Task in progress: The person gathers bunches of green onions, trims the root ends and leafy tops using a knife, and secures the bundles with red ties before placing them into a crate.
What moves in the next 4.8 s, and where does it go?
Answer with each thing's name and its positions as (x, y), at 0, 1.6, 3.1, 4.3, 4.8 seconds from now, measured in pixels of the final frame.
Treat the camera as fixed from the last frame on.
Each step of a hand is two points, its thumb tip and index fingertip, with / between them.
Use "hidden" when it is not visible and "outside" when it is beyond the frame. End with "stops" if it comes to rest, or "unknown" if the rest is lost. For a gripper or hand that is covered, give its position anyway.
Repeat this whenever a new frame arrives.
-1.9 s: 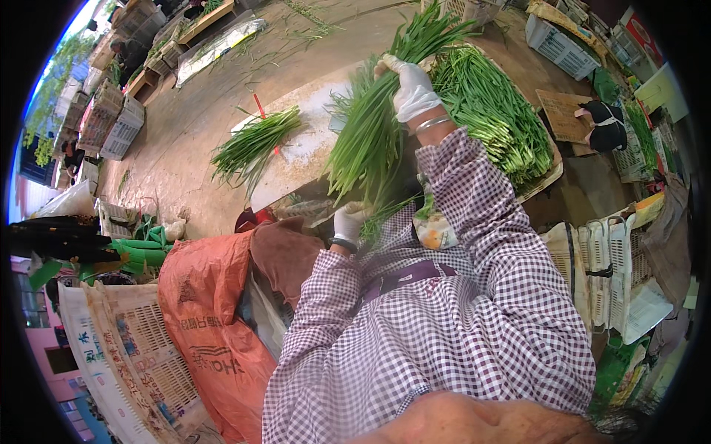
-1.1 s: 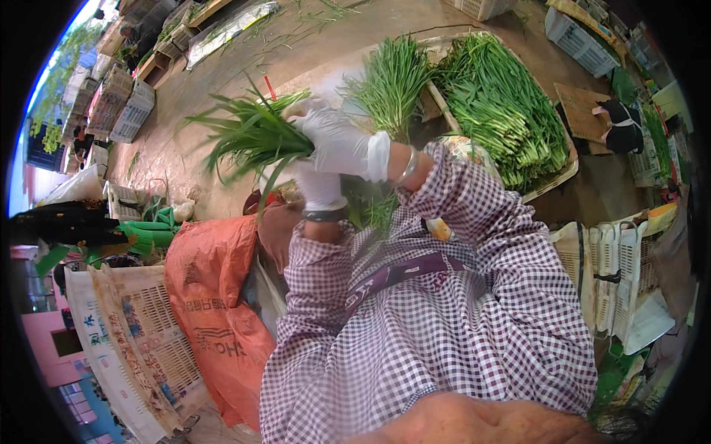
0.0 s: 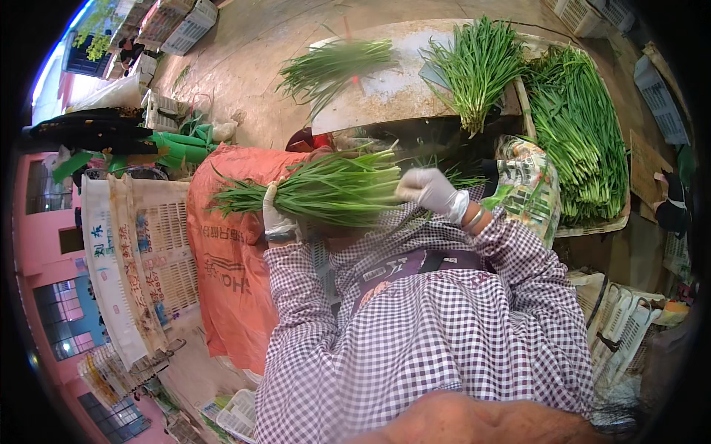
left hand: (273, 186)/(280, 179) (275, 187)/(277, 181) (267, 199)/(267, 190) stops
right hand: (399, 194)/(399, 191) (378, 195)/(370, 192) (390, 202)/(383, 179) (398, 190)/(391, 194) (392, 154)/(387, 141)

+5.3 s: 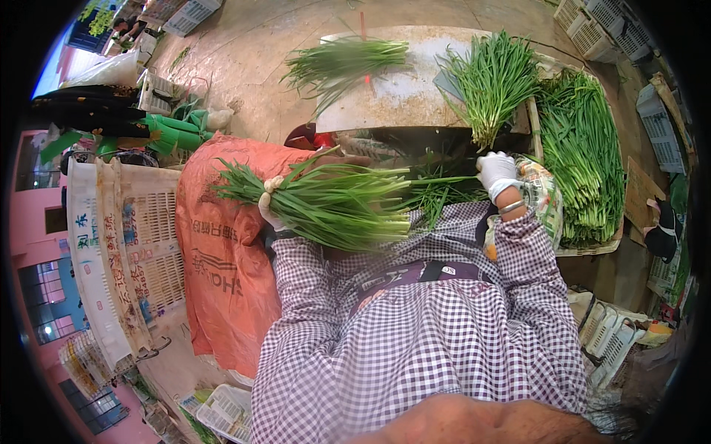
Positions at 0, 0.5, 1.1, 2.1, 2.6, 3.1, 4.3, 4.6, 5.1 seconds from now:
bunch of green onions: (321, 202) (322, 186) (323, 183) (323, 182) (323, 185) (318, 187) (313, 198) (313, 198) (319, 196)
left hand: (266, 197)/(270, 189) (266, 183)/(269, 174) (268, 180)/(271, 172) (270, 179)/(272, 172) (271, 177)/(278, 171) (267, 183)/(272, 177) (257, 191)/(260, 185) (258, 191)/(261, 185) (264, 195)/(267, 188)
right hand: (475, 169)/(478, 166) (406, 185)/(386, 191) (415, 194)/(414, 188) (375, 201)/(370, 190) (373, 199)/(368, 190) (439, 189)/(442, 180) (427, 182)/(434, 179) (382, 177)/(380, 176) (436, 174)/(438, 172)

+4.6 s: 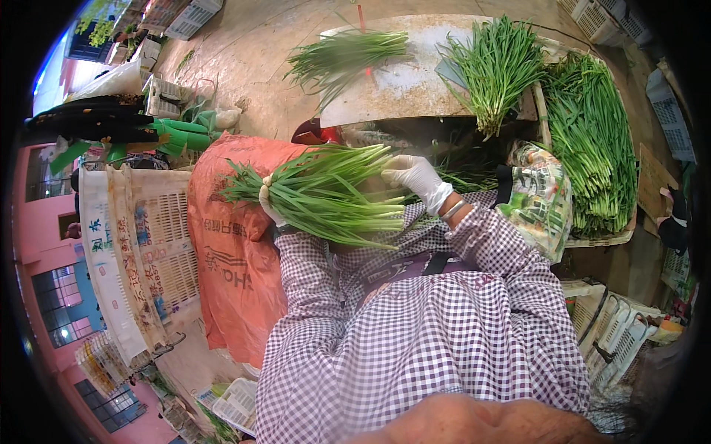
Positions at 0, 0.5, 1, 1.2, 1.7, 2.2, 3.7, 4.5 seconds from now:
right hand: (385, 170)/(383, 169) (441, 165)/(444, 163) (386, 174)/(383, 169) (383, 175)/(377, 170) (429, 153)/(428, 142) (414, 153)/(416, 150) (459, 157)/(463, 157) (437, 189)/(438, 187)

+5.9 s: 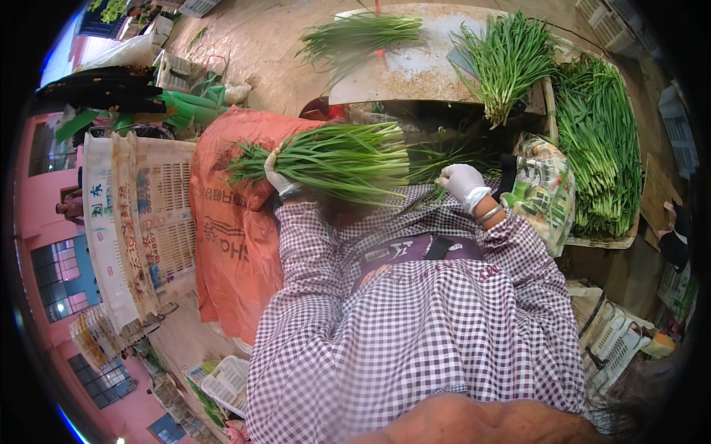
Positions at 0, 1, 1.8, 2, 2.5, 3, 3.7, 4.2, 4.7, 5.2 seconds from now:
bunch of green onions: (325, 162) (311, 177) (306, 181) (309, 178) (305, 180) (308, 183) (315, 180) (313, 180) (311, 183) (307, 185)
left hand: (273, 157)/(276, 150) (269, 165)/(275, 162) (254, 176)/(258, 175) (255, 172)/(260, 170) (254, 174)/(260, 173) (259, 176)/(264, 173) (261, 179)/(265, 174) (262, 179)/(266, 175) (258, 179)/(263, 179) (252, 179)/(259, 178)
right hand: (438, 182)/(447, 181) (383, 161)/(377, 153) (436, 142)/(439, 139) (422, 134)/(427, 132) (379, 158)/(378, 147) (377, 160)/(382, 154) (386, 183)/(385, 177) (450, 171)/(455, 167) (396, 192)/(398, 194) (437, 158)/(443, 156)

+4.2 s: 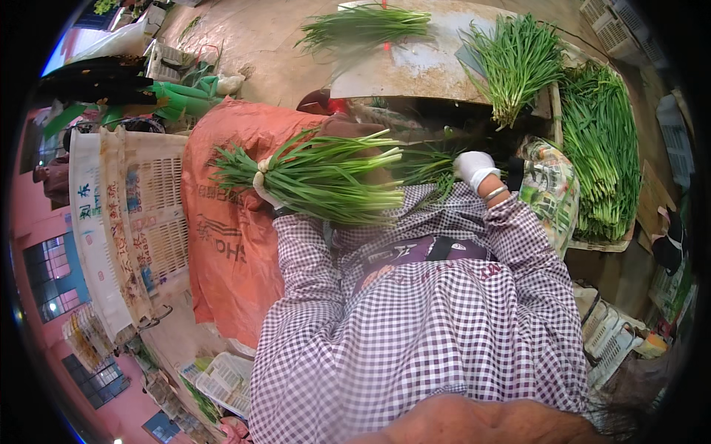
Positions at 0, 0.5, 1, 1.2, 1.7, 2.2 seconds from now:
bunch of green onions: (312, 178) (310, 180) (307, 183) (305, 184) (295, 148) (368, 88)
left hand: (259, 177)/(263, 172) (255, 177)/(260, 176) (249, 177)/(256, 176) (247, 175)/(255, 175) (269, 124)/(278, 125) (349, 41)/(352, 39)
right hand: (453, 170)/(457, 166) (400, 192)/(402, 193) (442, 157)/(448, 155) (419, 139)/(420, 132) (354, 214)/(340, 167) (407, 159)/(386, 142)

